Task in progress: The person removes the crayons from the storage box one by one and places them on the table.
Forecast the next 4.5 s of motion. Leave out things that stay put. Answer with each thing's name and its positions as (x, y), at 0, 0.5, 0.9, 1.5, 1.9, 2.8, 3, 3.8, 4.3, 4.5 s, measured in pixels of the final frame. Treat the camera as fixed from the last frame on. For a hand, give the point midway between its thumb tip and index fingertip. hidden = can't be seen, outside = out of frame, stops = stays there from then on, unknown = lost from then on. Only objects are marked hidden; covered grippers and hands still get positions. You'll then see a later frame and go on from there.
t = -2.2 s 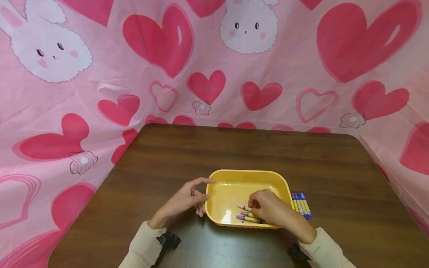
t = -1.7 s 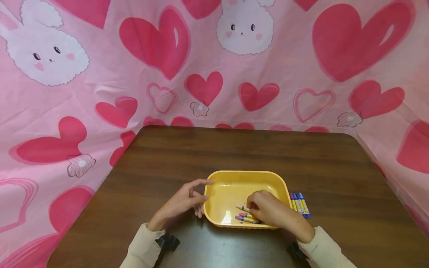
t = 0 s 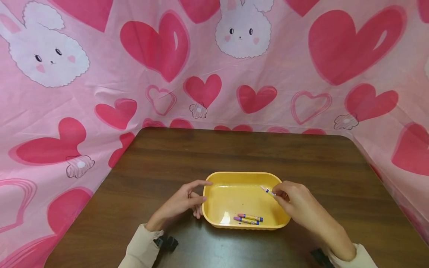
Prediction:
peach crayon: (271, 194) (294, 190) (307, 196) (306, 204) (305, 205) hidden hidden (304, 205) stops
right hand: (274, 198) (297, 195) (311, 200) (310, 209) (308, 209) (285, 198) (277, 199) (250, 222) (251, 217) (251, 215)

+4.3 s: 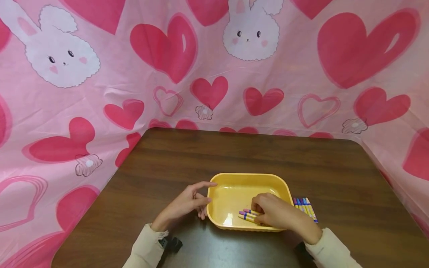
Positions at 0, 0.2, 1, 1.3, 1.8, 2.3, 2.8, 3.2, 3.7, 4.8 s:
pink crayon: (255, 213) (255, 213) (259, 205) (265, 206) (283, 203) (298, 197) (315, 202) (317, 208) stops
right hand: (256, 220) (257, 218) (259, 209) (267, 210) (284, 209) (300, 201) (316, 205) (320, 212) (318, 211) (324, 205)

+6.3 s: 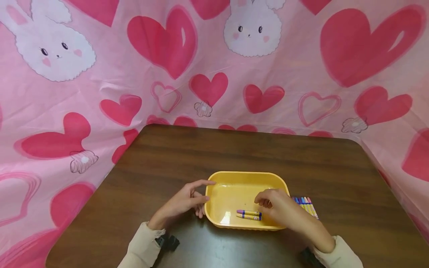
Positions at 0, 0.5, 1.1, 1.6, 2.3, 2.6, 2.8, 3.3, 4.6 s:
purple crayon: (249, 212) (249, 212) (249, 212) (250, 209) (259, 195) (269, 194) (278, 195) (304, 197) (318, 207)
right hand: (257, 208) (255, 216) (249, 216) (250, 213) (261, 199) (271, 198) (280, 199) (307, 200) (320, 209)

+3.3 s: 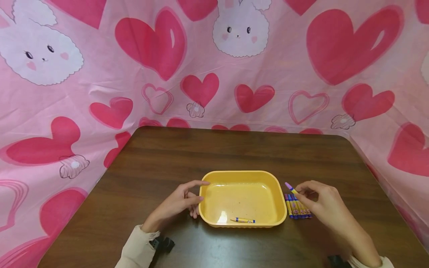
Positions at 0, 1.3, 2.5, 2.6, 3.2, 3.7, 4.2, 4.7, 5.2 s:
purple crayon: (295, 193) (309, 202) stops
right hand: (298, 196) (311, 204) (306, 197) (303, 197) (281, 186) (251, 199) (242, 220) (243, 225) (244, 227)

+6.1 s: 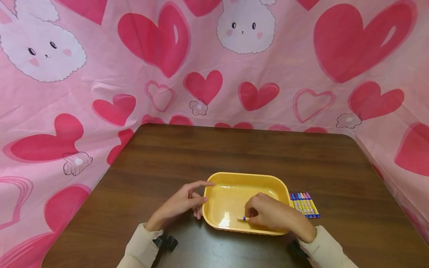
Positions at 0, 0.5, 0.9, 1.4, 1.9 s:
yellow crayon: (249, 220) (259, 199) (266, 198) (281, 195) (304, 193)
right hand: (248, 223) (258, 204) (265, 201) (280, 198) (306, 195)

